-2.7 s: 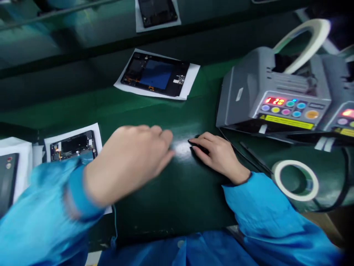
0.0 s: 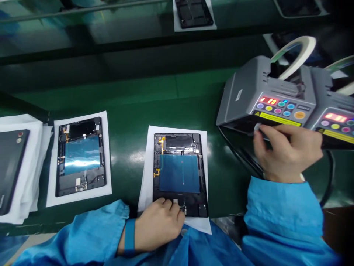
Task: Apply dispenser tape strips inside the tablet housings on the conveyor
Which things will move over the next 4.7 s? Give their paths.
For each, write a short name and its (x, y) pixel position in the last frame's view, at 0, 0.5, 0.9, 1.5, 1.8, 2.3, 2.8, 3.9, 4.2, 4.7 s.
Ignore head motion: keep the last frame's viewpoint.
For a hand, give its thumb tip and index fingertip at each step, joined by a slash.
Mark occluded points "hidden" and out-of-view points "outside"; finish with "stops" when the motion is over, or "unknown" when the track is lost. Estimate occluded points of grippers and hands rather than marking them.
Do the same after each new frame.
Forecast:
short white tape strip: (257, 127) (205, 142) (208, 149) (204, 155) (203, 156) (199, 160) (202, 147) stops
thin black pick tool: (265, 136) (219, 148) hidden hidden hidden hidden (210, 149) (206, 147) hidden hidden
left hand: (176, 219)/(174, 220) (196, 178)/(186, 174) (200, 150)/(193, 151) (202, 150)/(197, 152) (201, 150)/(197, 152) (195, 147)/(192, 151) stops
right hand: (258, 137)/(259, 125) (210, 146)/(206, 145) (209, 149)/(200, 146) (206, 153)/(200, 146) (205, 155)/(201, 148) (202, 160)/(199, 149) (206, 149)/(205, 143) (205, 148)/(204, 146) (204, 148)/(204, 146) (202, 149)/(201, 148)

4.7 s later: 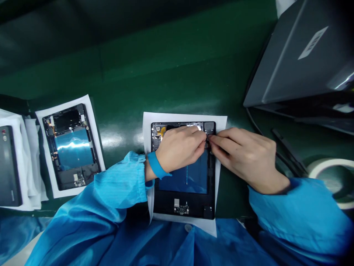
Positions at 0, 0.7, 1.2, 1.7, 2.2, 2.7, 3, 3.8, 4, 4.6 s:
black tablet housing with blue film on white sheet: (184, 170) (184, 170) (184, 170) (184, 170) (180, 173) (182, 172) (182, 172) (182, 172) (184, 173) (69, 152)
short white tape strip: (210, 137) (209, 137) (209, 137) (209, 137) (209, 137) (209, 137) (209, 137) (209, 137) (177, 130) (88, 109)
long white tape strip: hidden hidden outside (253, 131) (161, 131) (163, 130) (163, 131) (162, 132) (162, 132) (20, 114)
thin black pick tool: hidden hidden hidden hidden hidden hidden hidden (169, 149) (183, 147) hidden
left hand: (205, 140)/(199, 144) (207, 139)/(198, 141) (206, 134)/(198, 138) (182, 146)/(180, 144) (162, 155)/(162, 138) (161, 154)/(162, 137) (161, 154)/(162, 138) (136, 166)/(137, 144) (126, 186)/(137, 160) (28, 156)/(47, 145)
right hand: (213, 142)/(211, 140) (253, 172)/(253, 163) outside unknown

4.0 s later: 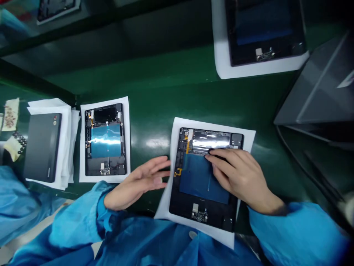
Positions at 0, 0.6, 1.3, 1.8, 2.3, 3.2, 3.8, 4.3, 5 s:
black tablet housing with blue film on white sheet: (206, 177) (107, 140) (105, 135) stops
black tablet housing with blue film on white sheet: (264, 24) (264, 24) (209, 41) (190, 131) (201, 166) stops
short white tape strip: (205, 134) (127, 106) (117, 108) stops
long white tape strip: (190, 134) (78, 103) (89, 110) stops
short white tape strip: outside outside outside outside outside outside outside (221, 143) (239, 130)
thin black pick tool: (210, 151) hidden hidden hidden (348, 183) outside outside (237, 153) (259, 146)
left hand: (158, 176)/(167, 156) (81, 136)/(93, 131) (153, 187)/(155, 183) (161, 192)/(163, 186) (180, 228)/(174, 204) (188, 206)/(177, 201) (186, 207)/(176, 201) (207, 176)/(195, 176) (218, 139)/(215, 141)
right hand: (215, 165)/(208, 159) (262, 162)/(263, 156) (200, 79)/(225, 71) (199, 177)/(195, 183) (309, 179)/(320, 171) (332, 147)/(349, 136) (330, 152)/(337, 157) (227, 148)/(222, 145) (243, 140)/(237, 136)

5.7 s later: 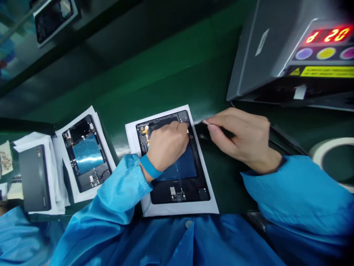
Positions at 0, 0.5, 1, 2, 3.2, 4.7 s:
short white tape strip: (204, 122) (193, 136) (192, 139) (188, 142) (188, 145) (189, 129)
thin black pick tool: (224, 132) (205, 136) (205, 139) (199, 136) (198, 147) hidden
left hand: (184, 131)/(183, 133) (188, 138)/(190, 141) (188, 138)/(191, 141) (184, 140)/(184, 144) (186, 141)/(184, 143) (187, 138)/(185, 143)
right hand: (210, 127)/(203, 126) (197, 136)/(192, 129) (197, 140)/(192, 131) (193, 144)/(189, 136) (192, 145)/(190, 140) (195, 133)/(192, 132)

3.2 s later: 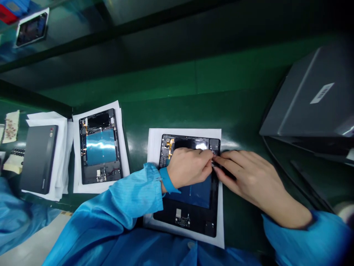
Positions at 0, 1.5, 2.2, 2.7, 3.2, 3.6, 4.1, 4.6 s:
short white tape strip: (213, 166) (218, 147) (217, 148) (214, 149) (222, 150) (221, 148) (220, 151) (218, 153)
right hand: (216, 166)/(215, 160) (222, 154)/(219, 152) (220, 154)/(219, 153) (219, 157)/(217, 156) (220, 164)/(216, 150) (219, 165)/(216, 149) (218, 165)/(216, 151) (216, 168)/(215, 154)

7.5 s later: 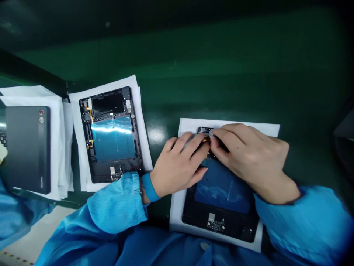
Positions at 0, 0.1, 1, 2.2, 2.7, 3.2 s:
black tablet housing with blue film on white sheet: (225, 185) (225, 185) (225, 185) (225, 185) (225, 185) (230, 190)
long white tape strip: (211, 134) (211, 134) (210, 132) (222, 139) stops
left hand: (206, 167)/(208, 144) (206, 168)/(208, 144) (206, 169)/(207, 146) (207, 160)/(208, 141) (195, 177)/(184, 146) (223, 195)/(207, 173)
right hand: (217, 138)/(216, 133) (215, 139)/(216, 134) (213, 142)/(213, 135) (225, 167)/(215, 151) (238, 177)/(228, 163) (237, 186)/(234, 171)

